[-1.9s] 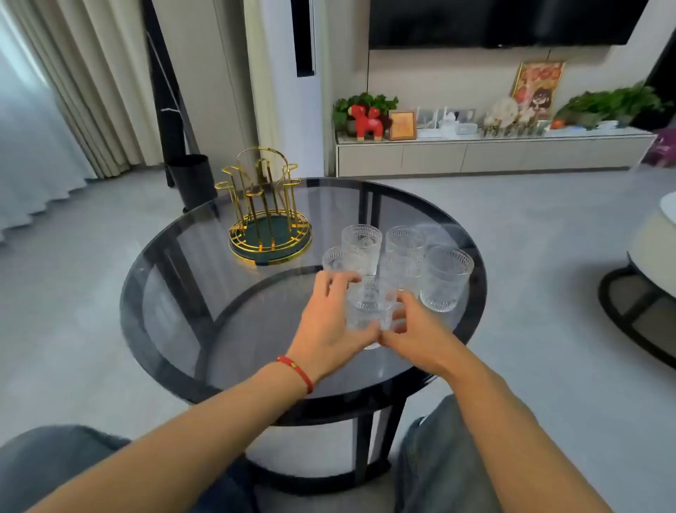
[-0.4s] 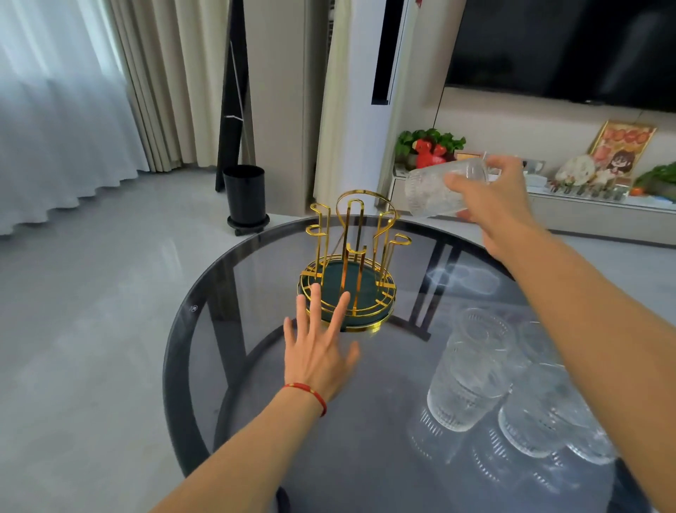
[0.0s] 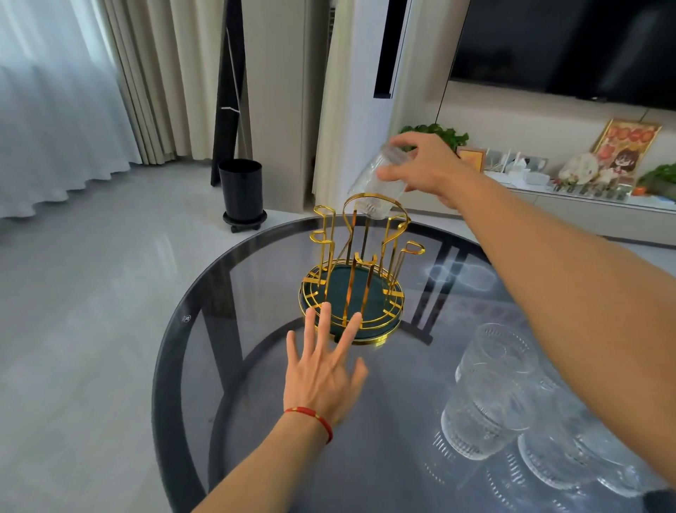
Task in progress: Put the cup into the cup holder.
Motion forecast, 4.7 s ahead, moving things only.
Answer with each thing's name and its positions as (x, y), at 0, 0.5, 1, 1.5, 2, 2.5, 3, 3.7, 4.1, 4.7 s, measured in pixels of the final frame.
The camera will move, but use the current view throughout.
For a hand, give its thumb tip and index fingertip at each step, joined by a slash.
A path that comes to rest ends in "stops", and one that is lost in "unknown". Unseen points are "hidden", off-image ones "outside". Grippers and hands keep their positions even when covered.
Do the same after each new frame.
clear ribbed glass cup: (380, 182) (362, 224) stops
clear ribbed glass cup: (486, 415) (486, 415) (486, 415) (490, 419) (485, 417) (438, 358) (484, 263) (328, 185) (324, 227) (322, 234)
left hand: (365, 353)/(355, 309) (365, 353)/(355, 309) (357, 356)/(346, 305) (482, 449)/(470, 356) (517, 440)/(471, 334) (418, 328)/(419, 324) (387, 363)/(378, 312) (371, 367)/(370, 317) (369, 363)/(368, 317) (360, 363)/(363, 319)
right hand: (377, 175)/(388, 141) (368, 226)/(348, 199) (419, 195)/(407, 181) (491, 409)/(518, 378) (485, 424)/(501, 361) (472, 369)/(466, 334) (510, 257)/(529, 238) (315, 163)/(339, 153) (303, 222)/(318, 189) (323, 225)/(323, 185)

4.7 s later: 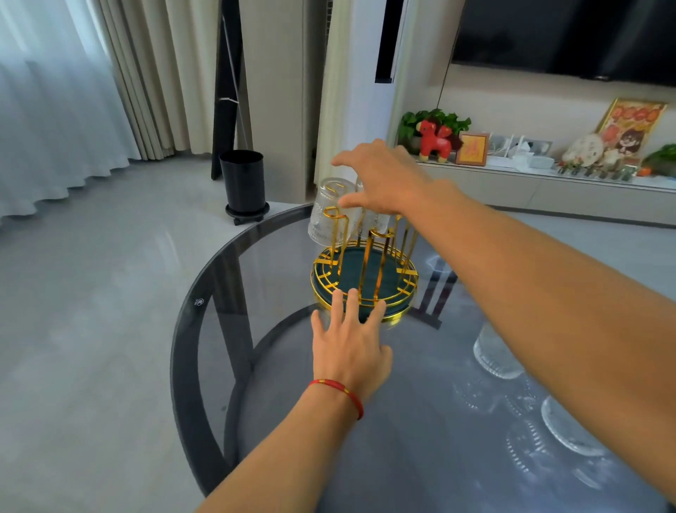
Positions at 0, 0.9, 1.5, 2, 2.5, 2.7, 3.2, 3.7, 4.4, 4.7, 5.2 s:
clear ribbed glass cup: (579, 423) (606, 415) (558, 419) (475, 312) (477, 170) (448, 174) (421, 202) (413, 216) stops
clear ribbed glass cup: (501, 350) (501, 350) (501, 350) (501, 350) (501, 350) (501, 350) (501, 350) (501, 350) (501, 350) (501, 350) (472, 345)
left hand: (379, 340)/(379, 297) (497, 420)/(504, 365) (571, 457)/(534, 352) (474, 323)/(432, 289) (394, 345)/(388, 293) (399, 337)/(388, 294) (400, 332)/(389, 294) (402, 331)/(388, 294) (449, 363)/(439, 301) (459, 371)/(441, 300) (504, 363)/(450, 297)
right hand: (337, 201)/(335, 161) (585, 404)/(620, 367) (543, 438)/(563, 338) (498, 304)/(501, 277) (476, 153)/(508, 121) (441, 162)/(465, 123) (413, 185)/(429, 151) (403, 216)/(407, 179) (508, 332)/(528, 291) (502, 344)/(529, 301) (468, 384)/(482, 299)

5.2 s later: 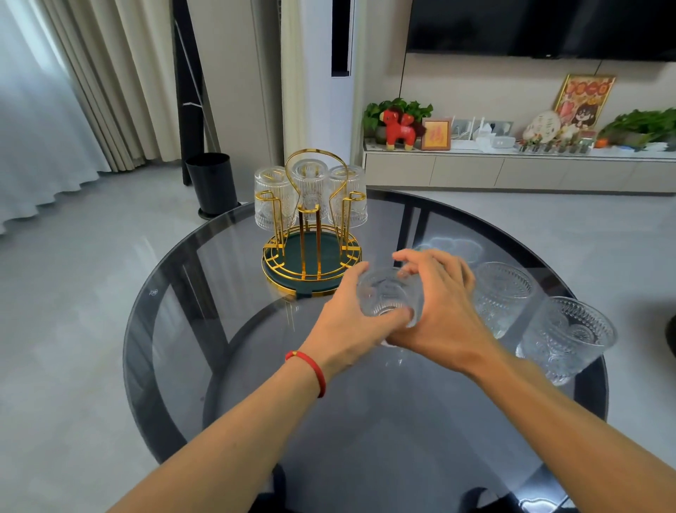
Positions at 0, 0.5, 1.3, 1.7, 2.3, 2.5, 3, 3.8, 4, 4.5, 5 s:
clear ribbed glass cup: (389, 299) (354, 280) (269, 172) (265, 201) (266, 226) (271, 222) stops
clear ribbed glass cup: (499, 298) (499, 298) (499, 298) (499, 298) (499, 298) (499, 298) (499, 298) (421, 317) (392, 319) (370, 287) (391, 195)
left hand: (409, 310)/(371, 261) (332, 261)/(344, 260) (319, 325)/(319, 275) (322, 329)/(320, 280) (312, 325)/(315, 284) (304, 313)/(321, 285) (358, 319)/(363, 283) (451, 324)/(400, 251) (412, 315)/(387, 273) (345, 266)/(345, 263) (342, 304)/(340, 281)
right hand: (382, 332)/(393, 258) (366, 274)/(366, 257) (252, 163)/(275, 110) (248, 194)/(261, 151) (253, 209)/(279, 190) (261, 212)/(284, 191) (439, 290)/(457, 258) (410, 339)/(415, 252) (376, 340)/(388, 253) (393, 276)/(388, 270) (400, 175)/(423, 150)

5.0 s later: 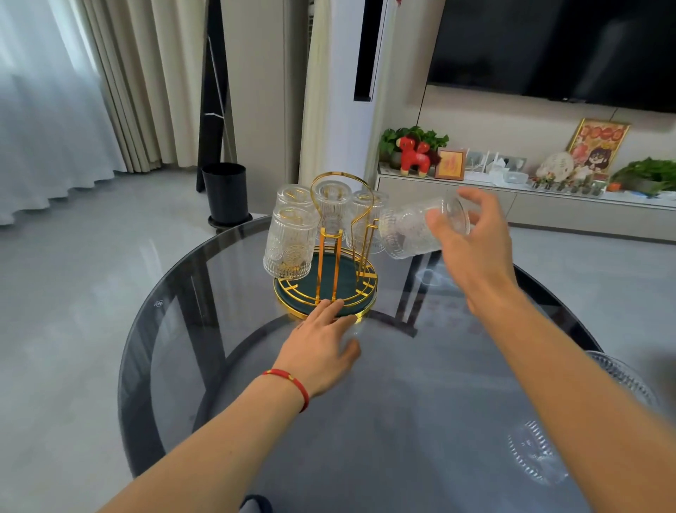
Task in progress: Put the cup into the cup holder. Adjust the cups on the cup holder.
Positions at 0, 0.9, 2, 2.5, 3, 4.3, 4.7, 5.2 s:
clear ribbed glass cup: (365, 218) (365, 218) (365, 218) (365, 218) (365, 218) (365, 218) (365, 218) (371, 202)
clear ribbed glass cup: (423, 227) (373, 249) stops
clear ribbed glass cup: (621, 386) (621, 386) (526, 392) (425, 336) (368, 229) (331, 259) stops
left hand: (357, 335)/(355, 309) (352, 333)/(351, 318) (519, 429)/(479, 351) (431, 341)/(396, 310) (346, 316)/(341, 293) (357, 363)/(358, 321) (365, 355)/(361, 312) (366, 355)/(359, 315)
right hand: (433, 208)/(458, 184) (353, 237)/(381, 199) (504, 422)/(523, 320) (441, 350)/(453, 285) (364, 227)/(399, 182) (357, 215)/(354, 207) (388, 206)/(383, 196) (385, 159)/(362, 194)

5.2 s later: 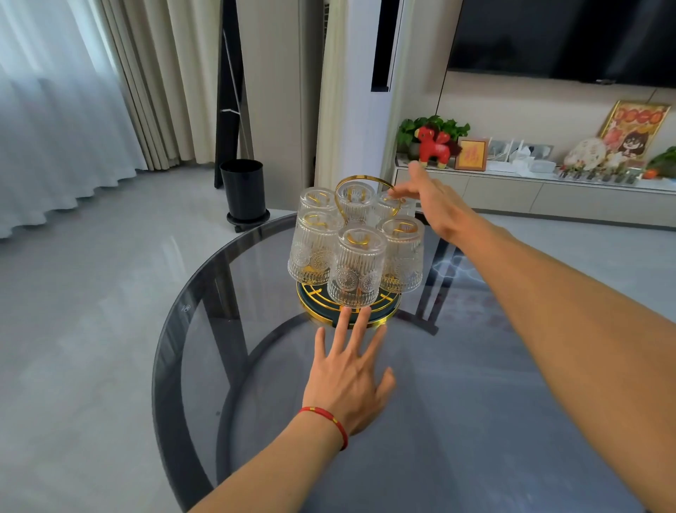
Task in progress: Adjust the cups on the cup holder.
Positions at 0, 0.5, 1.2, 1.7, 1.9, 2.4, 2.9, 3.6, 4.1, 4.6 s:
right hand: (412, 161)/(386, 197) (411, 165)/(390, 199) (406, 143)/(379, 173) (352, 139)/(348, 191) (346, 133)/(345, 197) (347, 137)/(347, 191) (346, 137)/(351, 179) (316, 191)/(320, 202) (307, 190)/(316, 198) (343, 191)/(301, 190)

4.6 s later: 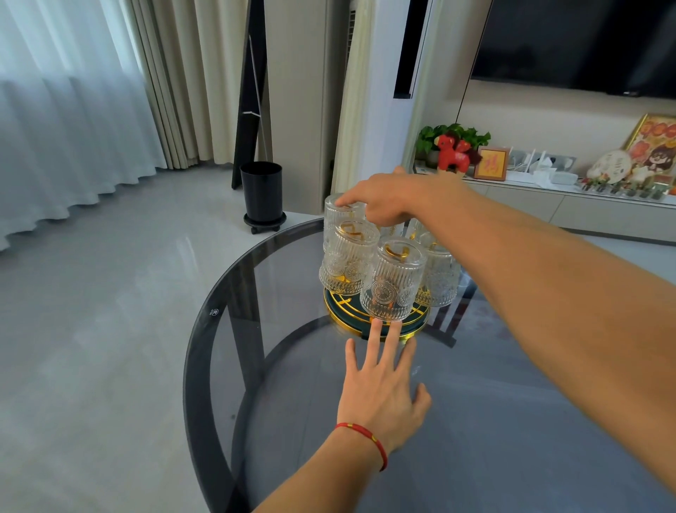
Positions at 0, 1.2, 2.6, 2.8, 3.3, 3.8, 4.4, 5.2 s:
clear ribbed glass cup: (439, 273) (439, 273) (439, 273) (439, 273) (439, 273) (439, 273) (449, 275) (458, 278)
right hand: (380, 201)/(335, 198) (343, 244)/(378, 246) (364, 247)/(380, 212) (381, 263)/(396, 225) (381, 274)/(395, 226) (379, 275)/(388, 235) (378, 276)/(387, 228) (425, 266)/(443, 224)

